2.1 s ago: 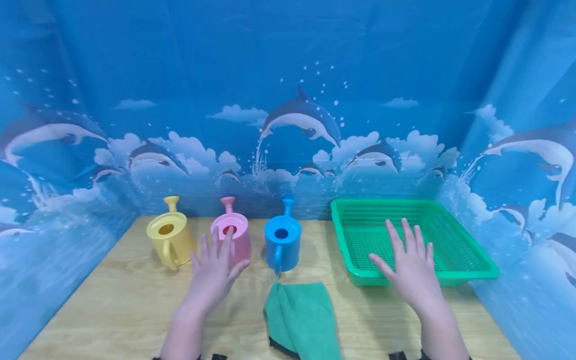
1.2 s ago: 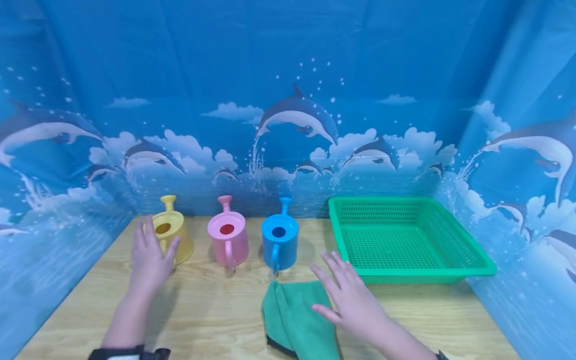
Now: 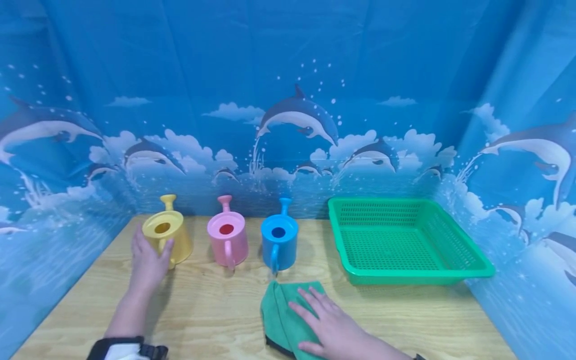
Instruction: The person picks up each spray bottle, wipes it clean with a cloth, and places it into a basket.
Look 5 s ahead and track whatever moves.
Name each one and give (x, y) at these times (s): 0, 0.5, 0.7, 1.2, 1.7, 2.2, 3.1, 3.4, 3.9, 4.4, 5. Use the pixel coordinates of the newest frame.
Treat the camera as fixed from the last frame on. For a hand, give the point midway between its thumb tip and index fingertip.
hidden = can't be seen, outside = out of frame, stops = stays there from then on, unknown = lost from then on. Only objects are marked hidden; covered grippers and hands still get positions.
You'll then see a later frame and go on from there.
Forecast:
green cloth with black trim: (291, 319) (291, 319) (291, 319) (291, 319) (291, 319) (291, 319) (289, 316) (290, 315) (291, 314) (295, 315) (303, 311)
left hand: (150, 233) (155, 236) (153, 239) (156, 243) (158, 247) (164, 249) (156, 242) (154, 241) (147, 239) stops
right hand: (291, 324) (288, 334) (289, 336) (289, 335) (291, 331) (290, 331) (288, 329) (288, 329) (292, 327) (300, 320) (305, 306)

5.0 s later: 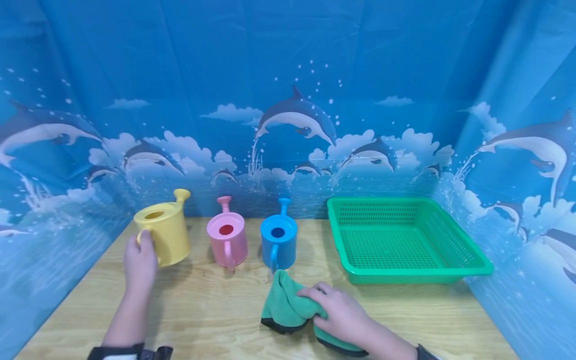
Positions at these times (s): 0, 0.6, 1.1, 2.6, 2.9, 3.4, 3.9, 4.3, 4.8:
yellow watering can: (164, 233) (167, 224) (184, 218) (281, 246) stops
green cloth with black trim: (301, 309) (311, 286) (327, 272) (332, 276) (326, 275) (327, 278) (324, 279) stops
left hand: (145, 236) (146, 231) (156, 231) (252, 253) (254, 254) (261, 258) stops
right hand: (305, 306) (312, 281) (330, 269) (330, 270) (324, 271) (324, 269) (321, 263) (313, 266) (310, 273)

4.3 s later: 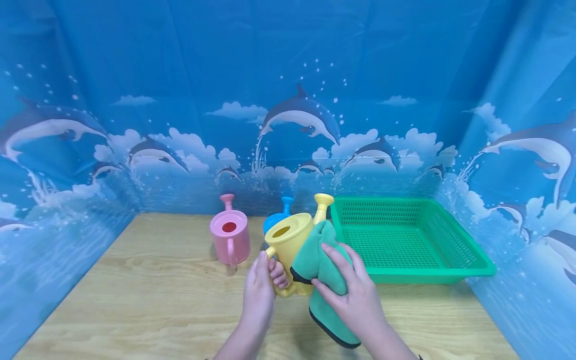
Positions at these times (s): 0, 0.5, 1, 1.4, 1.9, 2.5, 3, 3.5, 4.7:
green cloth with black trim: (325, 276) (323, 277) (320, 275) (318, 265) (318, 263) (315, 276) (316, 266) (313, 274) (319, 284)
left hand: (266, 259) (266, 258) (271, 260) (272, 261) (275, 262) (264, 258) (271, 259) (265, 259) (248, 262)
right hand: (316, 264) (313, 271) (313, 273) (310, 263) (315, 260) (310, 277) (311, 267) (307, 273) (314, 276)

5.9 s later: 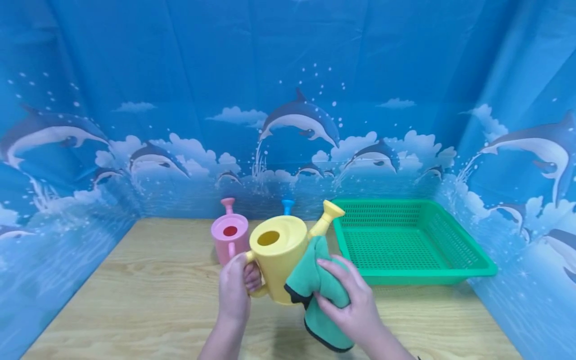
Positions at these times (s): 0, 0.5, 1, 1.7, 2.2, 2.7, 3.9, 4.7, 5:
yellow watering can: (280, 258) (282, 258) (281, 258) (287, 260) (288, 261) (292, 264) (292, 272) (290, 270) (287, 269)
green cloth with black trim: (322, 287) (325, 300) (329, 288) (340, 279) (336, 293) (342, 274) (348, 289) (341, 304) (338, 309)
right hand: (315, 278) (318, 289) (326, 267) (336, 259) (333, 272) (342, 248) (353, 254) (341, 277) (337, 286)

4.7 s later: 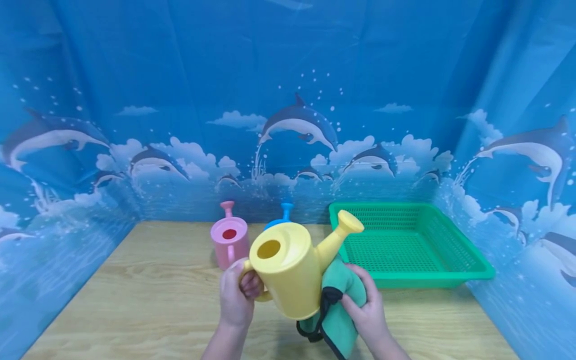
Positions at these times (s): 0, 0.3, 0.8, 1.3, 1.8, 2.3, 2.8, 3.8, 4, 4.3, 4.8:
yellow watering can: (289, 271) (285, 270) (284, 276) (289, 282) (297, 295) (297, 304) (299, 309) (312, 311) (310, 305) (310, 302) (303, 296)
green cloth with black trim: (339, 305) (336, 310) (363, 301) (393, 296) (416, 283) (413, 282) (404, 280) (375, 283) (371, 279) (364, 279) (352, 297)
left hand: (241, 274) (238, 275) (243, 283) (257, 291) (266, 309) (272, 321) (278, 331) (295, 343) (297, 340) (299, 340) (302, 337)
right hand: (340, 279) (336, 288) (366, 279) (403, 274) (428, 259) (422, 258) (408, 255) (362, 266) (355, 262) (345, 259) (331, 288)

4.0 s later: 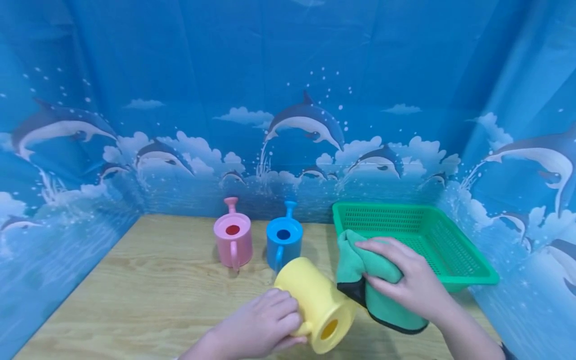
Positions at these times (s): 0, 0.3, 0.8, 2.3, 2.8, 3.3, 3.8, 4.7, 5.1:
yellow watering can: (313, 304) (313, 301) (306, 295) (316, 312) (309, 299) (317, 311) (310, 304) (322, 311) (316, 304)
green cloth with black trim: (375, 280) (368, 279) (356, 297) (346, 294) (362, 303) (349, 294) (348, 291) (355, 287) (356, 289)
left hand: (299, 338) (302, 338) (304, 335) (313, 341) (308, 338) (311, 344) (305, 337) (316, 349) (312, 341)
right hand: (360, 262) (350, 259) (335, 287) (320, 276) (335, 287) (317, 269) (319, 270) (325, 257) (326, 257)

